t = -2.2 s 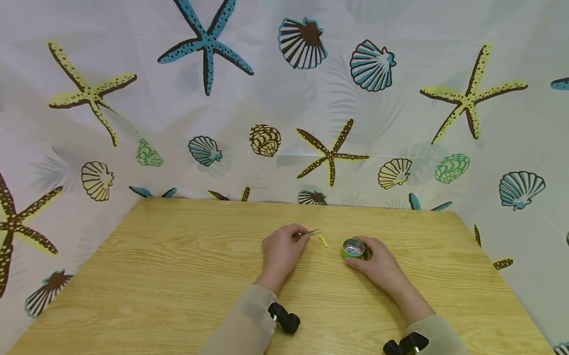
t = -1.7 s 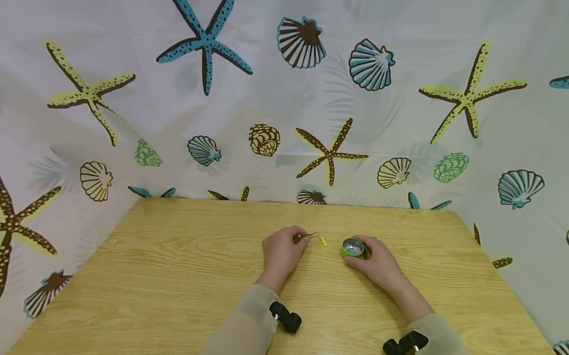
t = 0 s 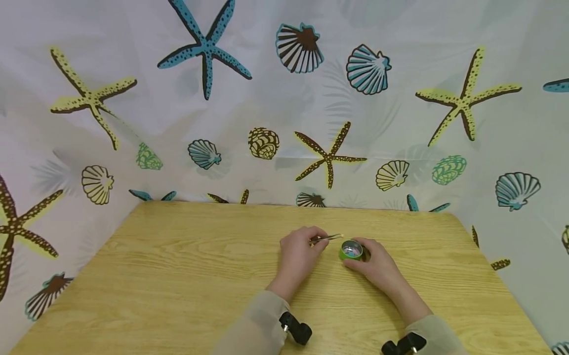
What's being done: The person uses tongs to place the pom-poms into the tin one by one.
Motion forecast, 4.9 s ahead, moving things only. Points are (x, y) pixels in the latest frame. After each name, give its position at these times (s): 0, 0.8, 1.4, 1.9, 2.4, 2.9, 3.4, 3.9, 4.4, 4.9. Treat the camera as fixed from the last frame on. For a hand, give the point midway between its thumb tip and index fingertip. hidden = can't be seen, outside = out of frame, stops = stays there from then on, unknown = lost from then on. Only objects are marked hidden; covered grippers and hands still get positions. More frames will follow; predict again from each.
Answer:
metal tweezers: (325, 238) (331, 245) (310, 237) (306, 241) (306, 242) (306, 242) (304, 238) (314, 235) (324, 237) (331, 242)
small yellow pom-pom: (321, 242) (321, 242) (321, 242) (321, 242) (321, 242) (320, 241) (319, 234) (330, 232) (341, 234) (347, 240)
left hand: (310, 232) (313, 239) (295, 232) (291, 236) (290, 237) (290, 237) (290, 233) (299, 230) (309, 232) (314, 236)

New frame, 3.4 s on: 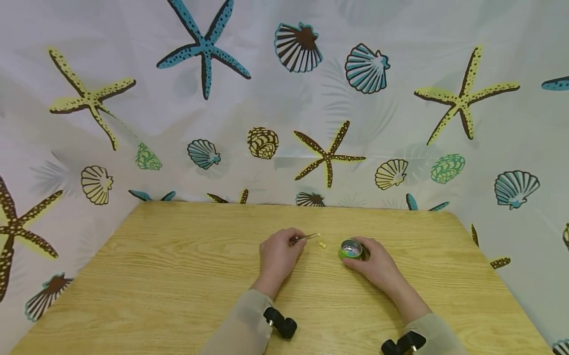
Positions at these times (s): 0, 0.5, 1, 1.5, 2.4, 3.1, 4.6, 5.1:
metal tweezers: (304, 238) (313, 234) (323, 236) (331, 241) (332, 247) (308, 239) (307, 243) (308, 237)
small yellow pom-pom: (318, 234) (329, 231) (340, 233) (347, 239) hidden hidden hidden hidden
left hand: (290, 232) (298, 229) (309, 231) (313, 235) (314, 240) (293, 234) (291, 238) (294, 231)

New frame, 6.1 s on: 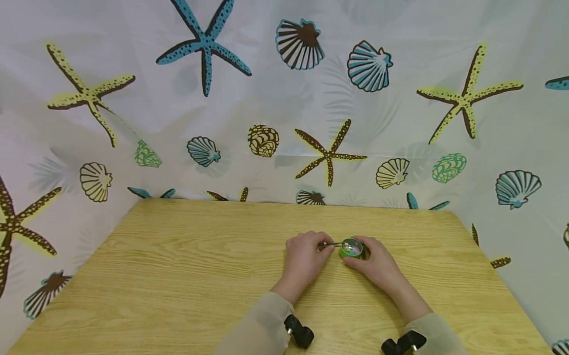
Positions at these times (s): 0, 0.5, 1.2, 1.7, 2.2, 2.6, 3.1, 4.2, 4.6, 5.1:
metal tweezers: (333, 244) (318, 237) (309, 243) (309, 245) (309, 245) (312, 238) (323, 239) (327, 239) (307, 237) (292, 237)
small yellow pom-pom: (324, 245) (324, 245) (324, 245) (324, 245) (323, 245) (328, 236) (340, 236) hidden hidden hidden
left hand: (314, 239) (303, 233) (295, 238) (294, 240) (293, 240) (297, 233) (307, 233) (310, 235) (293, 233) (280, 232)

